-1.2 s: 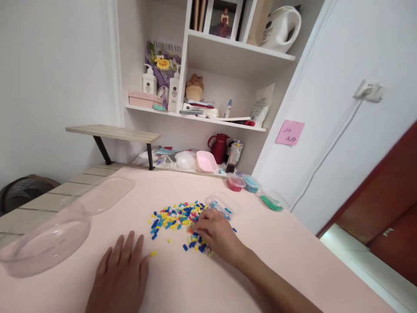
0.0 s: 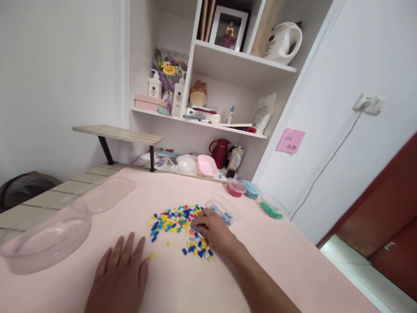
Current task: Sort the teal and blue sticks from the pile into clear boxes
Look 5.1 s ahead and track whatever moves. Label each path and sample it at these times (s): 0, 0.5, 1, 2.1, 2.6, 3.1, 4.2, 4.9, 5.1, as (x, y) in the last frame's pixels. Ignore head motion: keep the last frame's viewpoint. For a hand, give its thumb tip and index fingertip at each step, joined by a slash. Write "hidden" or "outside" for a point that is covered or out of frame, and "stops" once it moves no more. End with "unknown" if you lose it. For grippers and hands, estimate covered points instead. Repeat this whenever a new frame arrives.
small teal stick: (192, 226) (191, 228) (213, 207) hidden hidden hidden hidden hidden hidden
small teal stick: hidden hidden hidden hidden (210, 213) (210, 218) (229, 199) hidden hidden
right hand: (199, 229)/(191, 228) (196, 227)/(191, 229) (216, 209)/(211, 211) (218, 212)/(212, 211) (218, 219)/(209, 217) (218, 221)/(210, 219) (231, 203)/(226, 197) (208, 230)/(200, 228) (207, 229)/(199, 226)

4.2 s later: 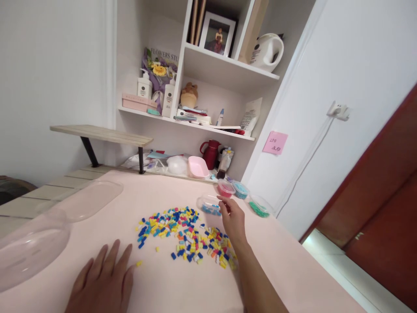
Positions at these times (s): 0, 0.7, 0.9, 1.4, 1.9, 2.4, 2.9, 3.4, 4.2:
small teal stick: hidden (192, 230) (192, 229) (207, 205) hidden hidden hidden hidden hidden
small teal stick: hidden hidden hidden hidden hidden (181, 234) (182, 235) (185, 231) (208, 208)
right hand: (221, 204)/(216, 198) (198, 232)/(190, 231) (198, 232)/(190, 229) (211, 209)/(207, 205) (210, 213)/(204, 211) (187, 232)/(182, 231) (183, 239)/(179, 234) (188, 234)/(183, 231) (212, 208)/(208, 206)

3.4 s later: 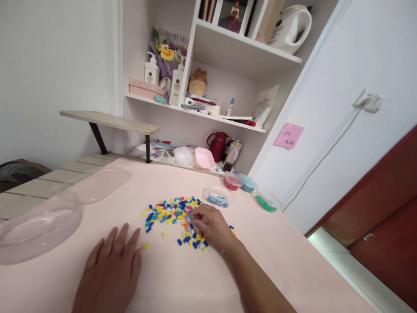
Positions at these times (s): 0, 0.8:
small teal stick: (191, 218) (215, 198)
right hand: (194, 221)/(188, 218) (218, 198)/(214, 196)

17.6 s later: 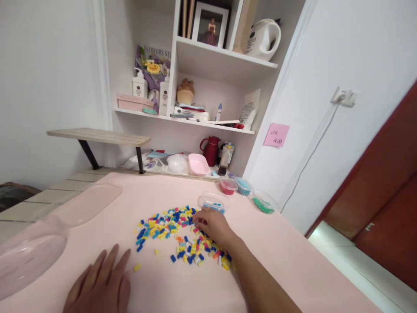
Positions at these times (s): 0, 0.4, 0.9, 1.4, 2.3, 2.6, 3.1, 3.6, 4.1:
small light blue stick: hidden hidden hidden (196, 221) (213, 198) hidden hidden hidden hidden
right hand: (201, 226)/(194, 225) (199, 225)/(195, 223) (200, 226)/(196, 223) (200, 226)/(196, 224) (216, 200)/(211, 198) (201, 214)/(198, 216) (197, 226)/(194, 224) (200, 227)/(196, 226) (200, 217)/(197, 219)

